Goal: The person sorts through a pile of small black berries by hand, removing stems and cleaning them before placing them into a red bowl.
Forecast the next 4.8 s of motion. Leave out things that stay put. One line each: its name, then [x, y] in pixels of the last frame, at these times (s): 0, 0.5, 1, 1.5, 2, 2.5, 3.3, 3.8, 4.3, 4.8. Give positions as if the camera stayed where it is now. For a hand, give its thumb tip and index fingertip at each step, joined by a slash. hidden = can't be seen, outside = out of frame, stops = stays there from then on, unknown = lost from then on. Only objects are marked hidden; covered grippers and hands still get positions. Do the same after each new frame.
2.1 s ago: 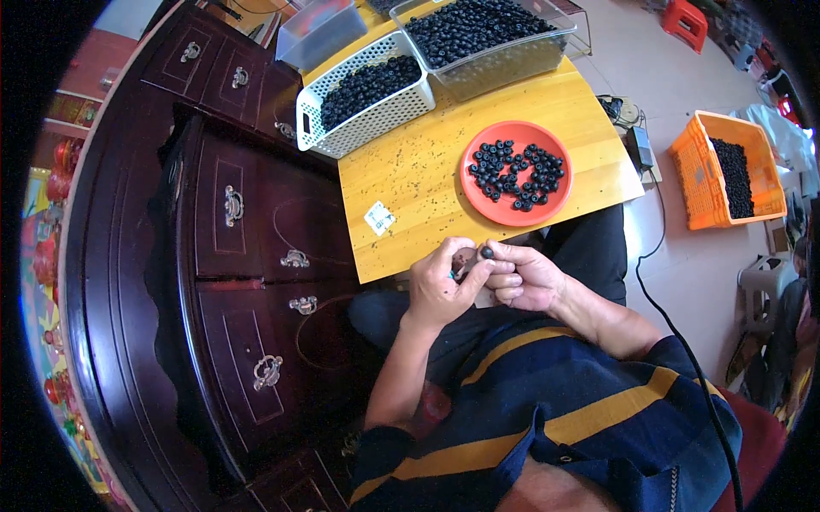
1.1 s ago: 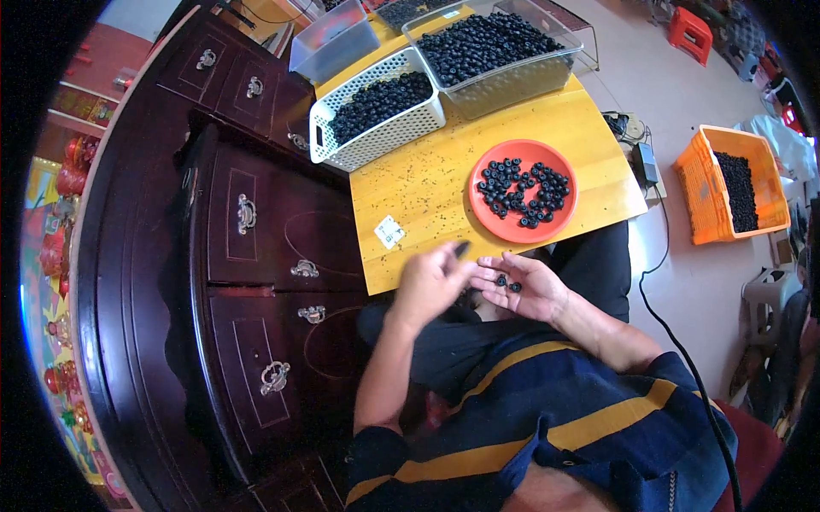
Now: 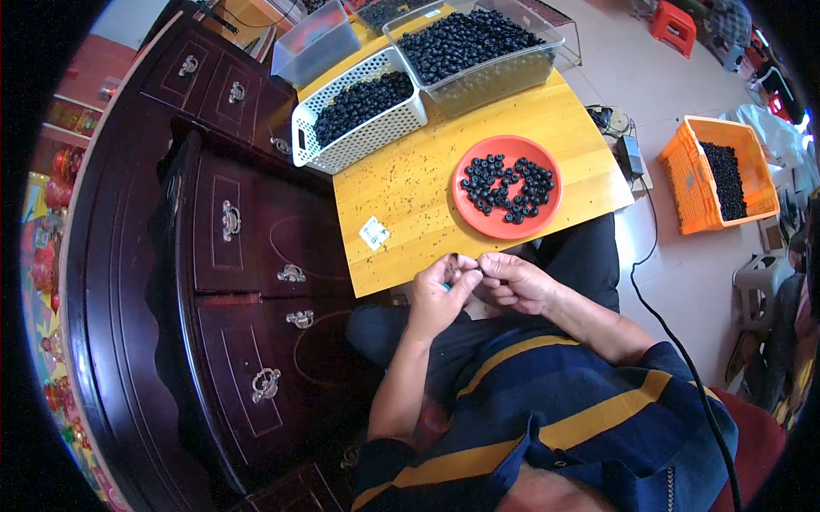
small knife with blue handle: [451, 274] [454, 272] [466, 275] [473, 272] [482, 265] [487, 259] [474, 258] [472, 256] [471, 257] [465, 257]
left hand: [475, 271]/[473, 268] [480, 271]/[476, 266] [493, 272]/[472, 263] [497, 273]/[473, 271] [498, 268]/[475, 271] [502, 264]/[478, 265] [492, 261]/[474, 254] [488, 258]/[469, 260] [487, 258]/[465, 262] [481, 256]/[463, 260]
right hand: [485, 259]/[484, 273] [487, 252]/[495, 267] [492, 250]/[489, 264] [490, 255]/[488, 262] [491, 254]/[492, 261] [496, 252]/[505, 261] [485, 249]/[486, 261] [479, 245]/[484, 261] [476, 245]/[479, 257] [473, 246]/[478, 258]

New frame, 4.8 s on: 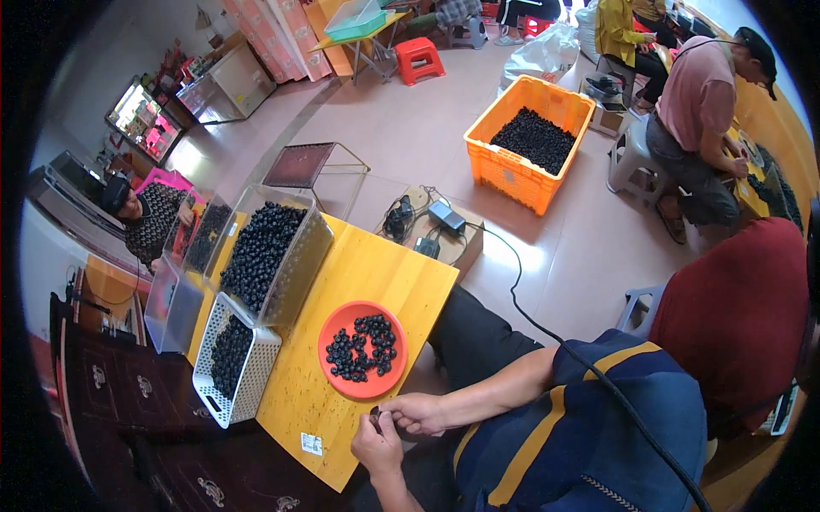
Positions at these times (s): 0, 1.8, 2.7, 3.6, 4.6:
small knife with blue handle: [375, 420] [264, 407] [379, 431] [366, 441] [380, 428]
small black berry: hidden [407, 404] hidden [381, 418] [384, 423]
left hand: [384, 412]/[378, 422] [277, 399]/[276, 402] [382, 421]/[373, 418] [378, 426]/[370, 427] [395, 421]/[379, 433]
right hand: [376, 406]/[386, 413] [377, 386]/[369, 401] [379, 410]/[380, 418] [376, 408]/[386, 419] [374, 411]/[386, 420]

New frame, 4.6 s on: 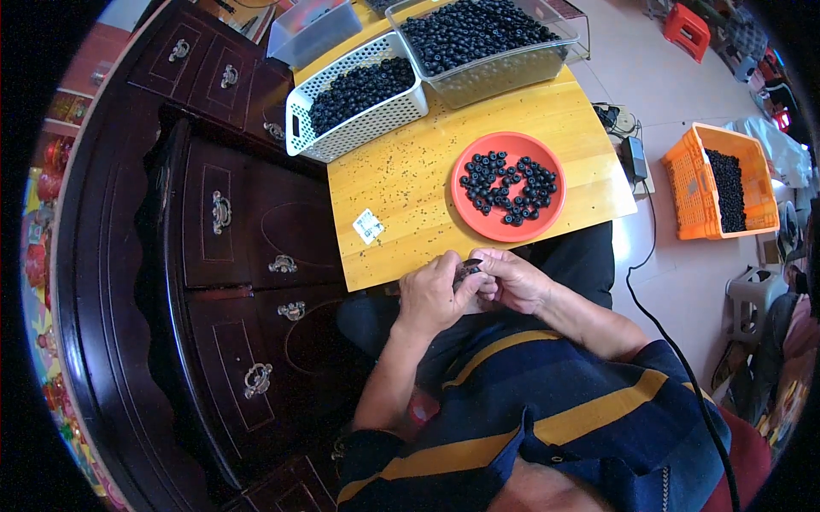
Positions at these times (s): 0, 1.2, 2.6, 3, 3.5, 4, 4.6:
small knife with blue handle: [464, 270] [465, 260] [469, 268] [461, 254] [377, 170] [458, 224] [460, 223]
left hand: [485, 276]/[457, 273] [487, 269]/[457, 262] [487, 274]/[463, 268] [473, 260]/[460, 251] [403, 176]/[393, 173] [475, 228]/[464, 228] [474, 227]/[469, 231]
right hand: [478, 251]/[479, 269] [480, 247]/[470, 256] [471, 255]/[468, 262] [479, 243]/[479, 260] [520, 195]/[523, 169] [516, 185]/[517, 157] [503, 189]/[510, 159]

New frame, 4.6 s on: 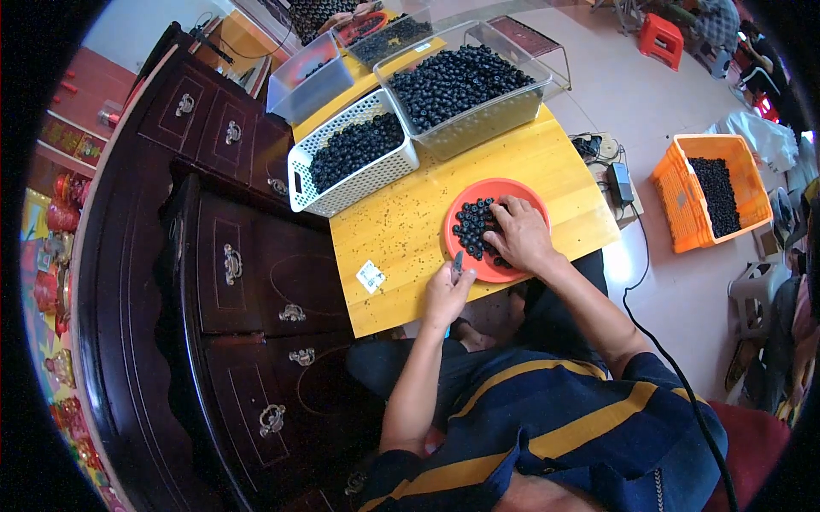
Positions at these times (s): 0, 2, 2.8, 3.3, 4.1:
small knife with blue handle: [456, 268] [451, 270] [415, 303] [445, 299] [432, 298]
left hand: [470, 271]/[466, 275] [465, 270]/[462, 276] [438, 282]/[434, 281] [467, 297]/[457, 283] [455, 295]/[447, 289]
right hand: [493, 233]/[498, 204] [481, 193]/[486, 199] [486, 239]/[470, 260] [461, 272]/[441, 289] [461, 276]/[465, 296]

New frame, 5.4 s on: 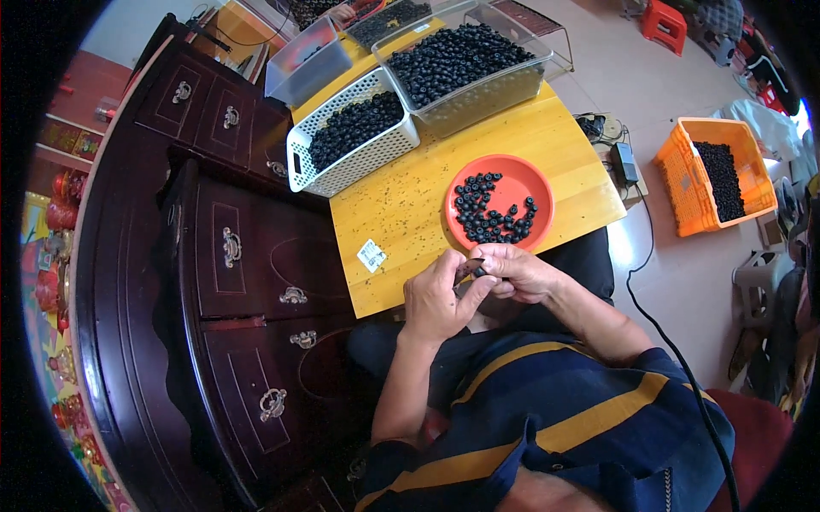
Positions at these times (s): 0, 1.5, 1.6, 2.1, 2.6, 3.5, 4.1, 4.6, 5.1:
small knife with blue handle: [466, 268] [442, 273] [441, 276] [399, 221] [469, 270] [444, 265] [469, 274] stops
left hand: [494, 278]/[466, 265] [465, 281]/[452, 273] [455, 295]/[439, 287] [417, 231]/[404, 216] [475, 274]/[471, 258] [467, 269]/[457, 262] [493, 280]/[465, 274] stops

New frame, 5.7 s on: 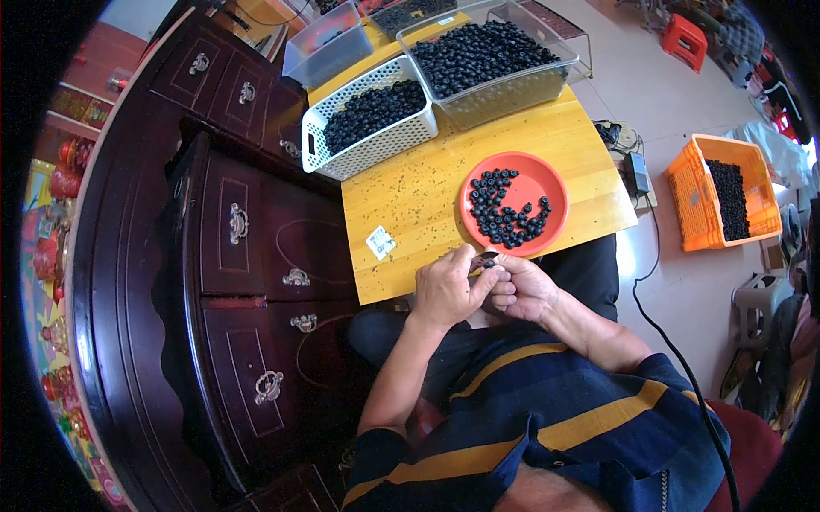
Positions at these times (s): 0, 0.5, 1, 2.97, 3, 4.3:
small knife with blue handle: [480, 261] [485, 260] [475, 260] [378, 211] [393, 222] [471, 268]
handful of black berries: hidden hidden hidden [496, 260] [496, 259] [485, 284]
left hand: [499, 269]/[473, 263] [498, 269]/[474, 264] [491, 266]/[468, 258] [376, 155]/[377, 150] [400, 172]/[400, 165] [481, 271]/[471, 255]
right hand: [493, 252]/[491, 261] [491, 254]/[489, 259] [483, 251]/[480, 258] [489, 231]/[477, 240] [490, 230]/[478, 238] [478, 251]/[463, 256]

